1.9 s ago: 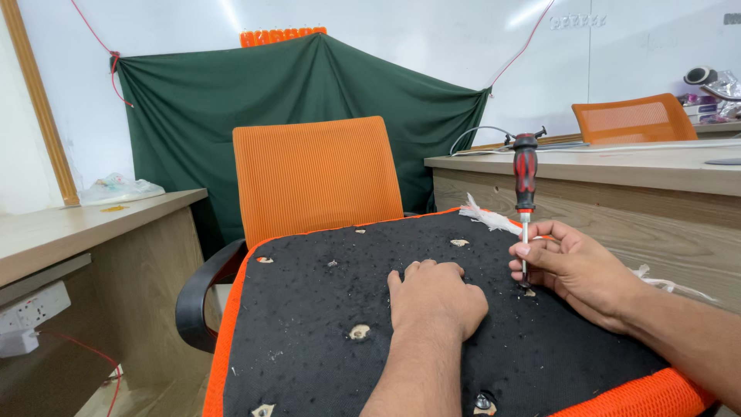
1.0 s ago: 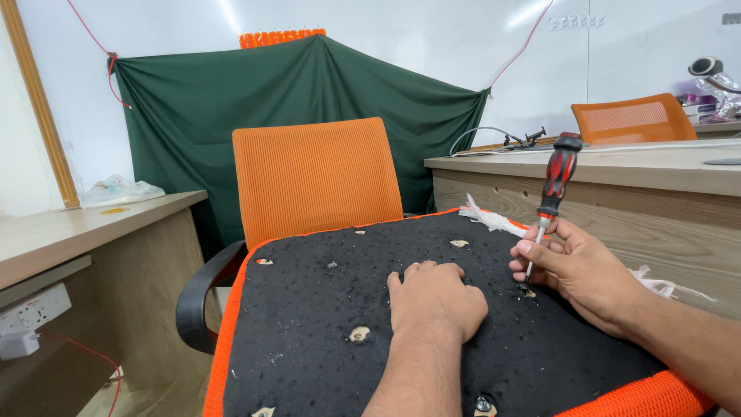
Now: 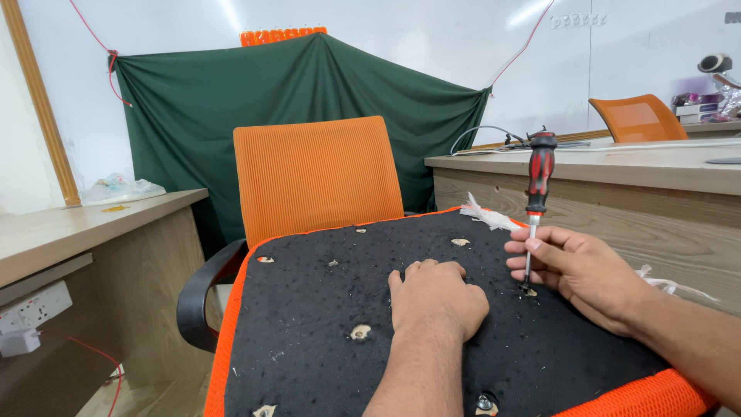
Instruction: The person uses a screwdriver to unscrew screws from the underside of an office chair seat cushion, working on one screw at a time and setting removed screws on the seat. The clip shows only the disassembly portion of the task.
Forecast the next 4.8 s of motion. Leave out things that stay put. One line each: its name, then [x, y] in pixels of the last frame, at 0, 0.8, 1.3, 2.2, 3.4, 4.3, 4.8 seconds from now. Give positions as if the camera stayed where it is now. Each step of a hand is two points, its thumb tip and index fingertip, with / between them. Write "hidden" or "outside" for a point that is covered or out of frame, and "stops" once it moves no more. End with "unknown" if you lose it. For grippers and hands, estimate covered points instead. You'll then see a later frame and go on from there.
right hand: [535, 241]/[519, 244] [529, 246]/[514, 244] [526, 247]/[514, 243] [520, 249]/[515, 246] [517, 247]/[516, 248] [523, 247]/[510, 249] [529, 245]/[512, 246]

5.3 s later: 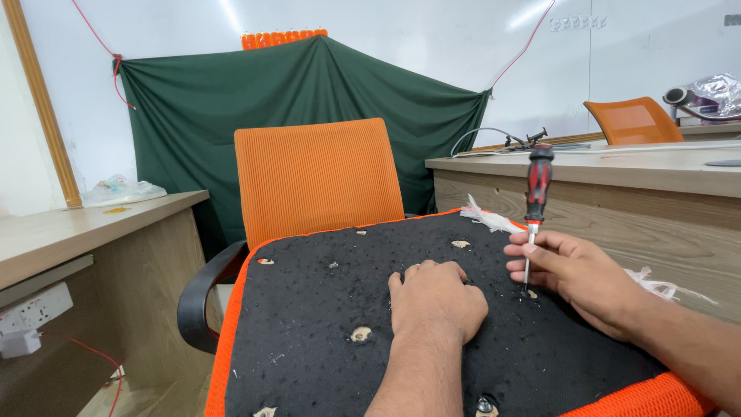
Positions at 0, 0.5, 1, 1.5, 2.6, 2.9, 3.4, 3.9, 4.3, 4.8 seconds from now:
red and black screwdriver: [536, 200] [524, 198] [530, 198] [491, 189] [426, 216] stops
left hand: [460, 293]/[461, 284] [460, 292]/[461, 284] [461, 291]/[464, 288] [385, 318]/[379, 307] [489, 394]/[466, 350] [426, 347]/[423, 347] [367, 314]/[371, 310] [368, 327]/[373, 318] [367, 322]/[368, 309] [377, 326]/[375, 323]
right hand: [530, 244]/[515, 248] [525, 252]/[514, 250] [527, 249]/[515, 251] [481, 241]/[472, 244] [418, 267]/[413, 270] stops

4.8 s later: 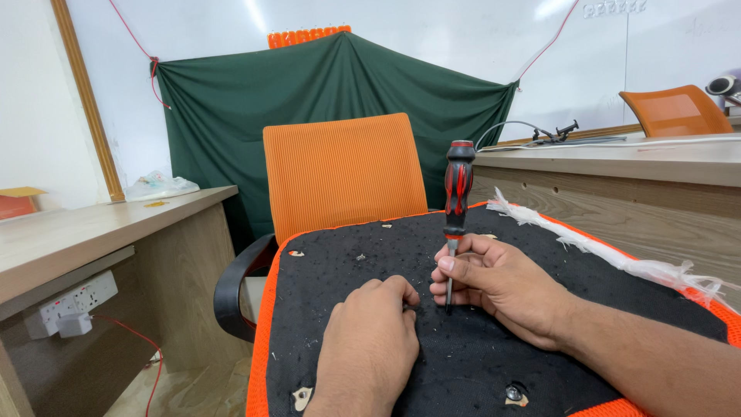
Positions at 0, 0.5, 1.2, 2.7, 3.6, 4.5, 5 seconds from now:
red and black screwdriver: [456, 210] [457, 211] [444, 211] [397, 221] [385, 219] [383, 220] [392, 218]
left hand: [409, 312]/[406, 309] [394, 320]/[384, 309] [400, 318]/[393, 314] [390, 320]/[377, 319] [380, 318]/[357, 302] stops
right hand: [447, 256]/[441, 260] [447, 257]/[441, 262] [437, 254]/[431, 266] [390, 283]/[379, 281] [393, 287]/[381, 284] [388, 297]/[383, 295] [388, 291]/[388, 299]

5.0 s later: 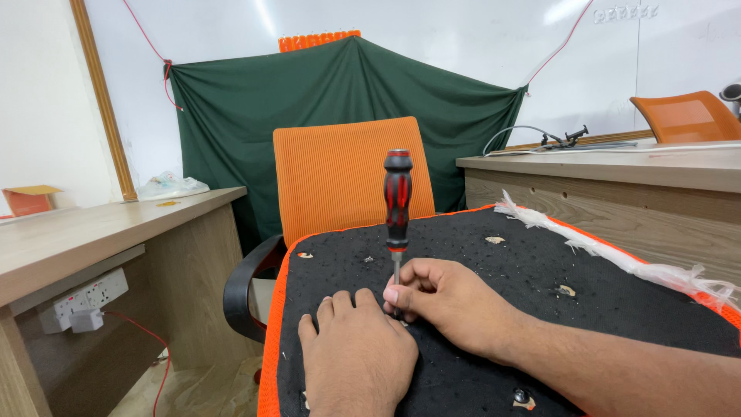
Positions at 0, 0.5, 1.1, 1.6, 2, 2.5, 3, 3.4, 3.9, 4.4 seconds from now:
red and black screwdriver: [397, 220] [397, 219] [392, 220] [393, 221] [407, 221] [409, 222] [417, 222] [417, 223] [434, 229] [433, 228]
right hand: [392, 293]/[392, 301] [389, 300]/[388, 292] [395, 290]/[385, 293] [392, 296]/[395, 300] [398, 288]/[394, 295] [395, 293]/[397, 296] [404, 285]/[392, 283] [403, 287]/[392, 284] [402, 286]/[387, 286] [400, 288]/[393, 301]

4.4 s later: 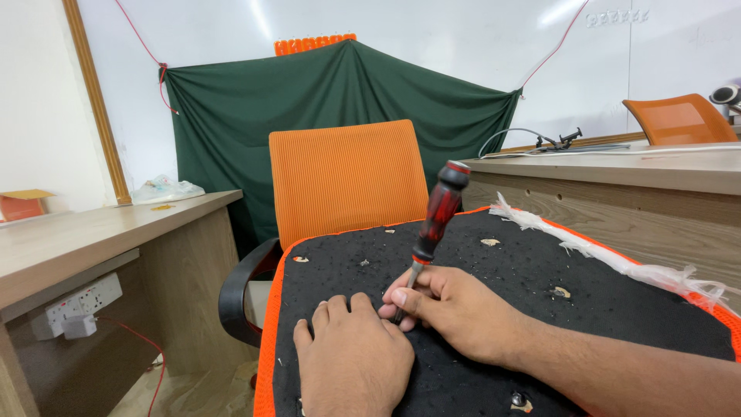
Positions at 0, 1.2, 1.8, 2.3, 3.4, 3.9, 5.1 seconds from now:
red and black screwdriver: [431, 233] [625, 206] [618, 204] [605, 208] [587, 200] [583, 204] [568, 201]
left hand: [383, 324]/[357, 314] [572, 311]/[532, 280] [559, 308]/[556, 297] [566, 287]/[543, 280] [559, 286]/[554, 286] [572, 296]/[559, 290] [572, 295]/[553, 289]
right hand: [398, 292]/[392, 306] [581, 242]/[566, 256] [583, 241]/[570, 254] [560, 257]/[546, 260] [575, 242]/[562, 238] [573, 248]/[562, 248] [583, 214]/[551, 217]

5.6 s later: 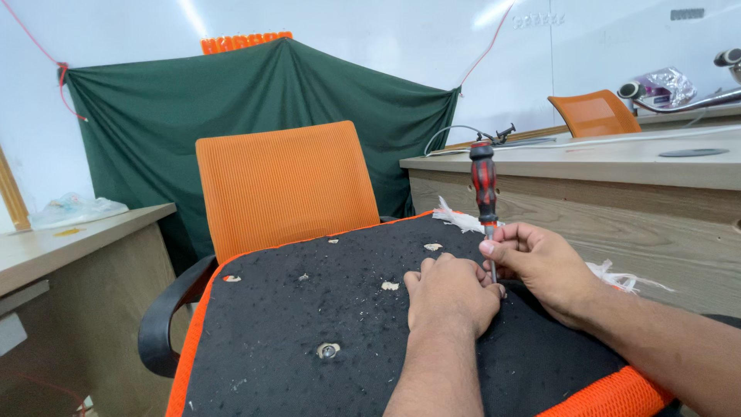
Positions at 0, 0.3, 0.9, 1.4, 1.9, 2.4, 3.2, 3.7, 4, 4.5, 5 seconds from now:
red and black screwdriver: [486, 199] [492, 199] [489, 200] [488, 198] [486, 198] [499, 196] [505, 197] [534, 199] [525, 200] [519, 200] [512, 196]
left hand: [503, 292]/[487, 289] [500, 296]/[487, 294] [493, 298]/[488, 289] [488, 297]/[483, 293] [490, 291]/[478, 290] [489, 292]/[478, 291] [492, 296]/[488, 292] [494, 287]/[493, 279] [498, 292]/[497, 271] [501, 287]/[491, 269] [497, 291]/[488, 273]
right hand: [487, 244]/[485, 245] [489, 250]/[482, 248] [487, 248]/[482, 249] [494, 251]/[479, 245] [496, 248]/[479, 245] [498, 246]/[481, 249] [502, 243]/[489, 244] [516, 239]/[504, 236] [511, 245]/[498, 244] [504, 244]/[492, 245] [505, 242]/[490, 243]

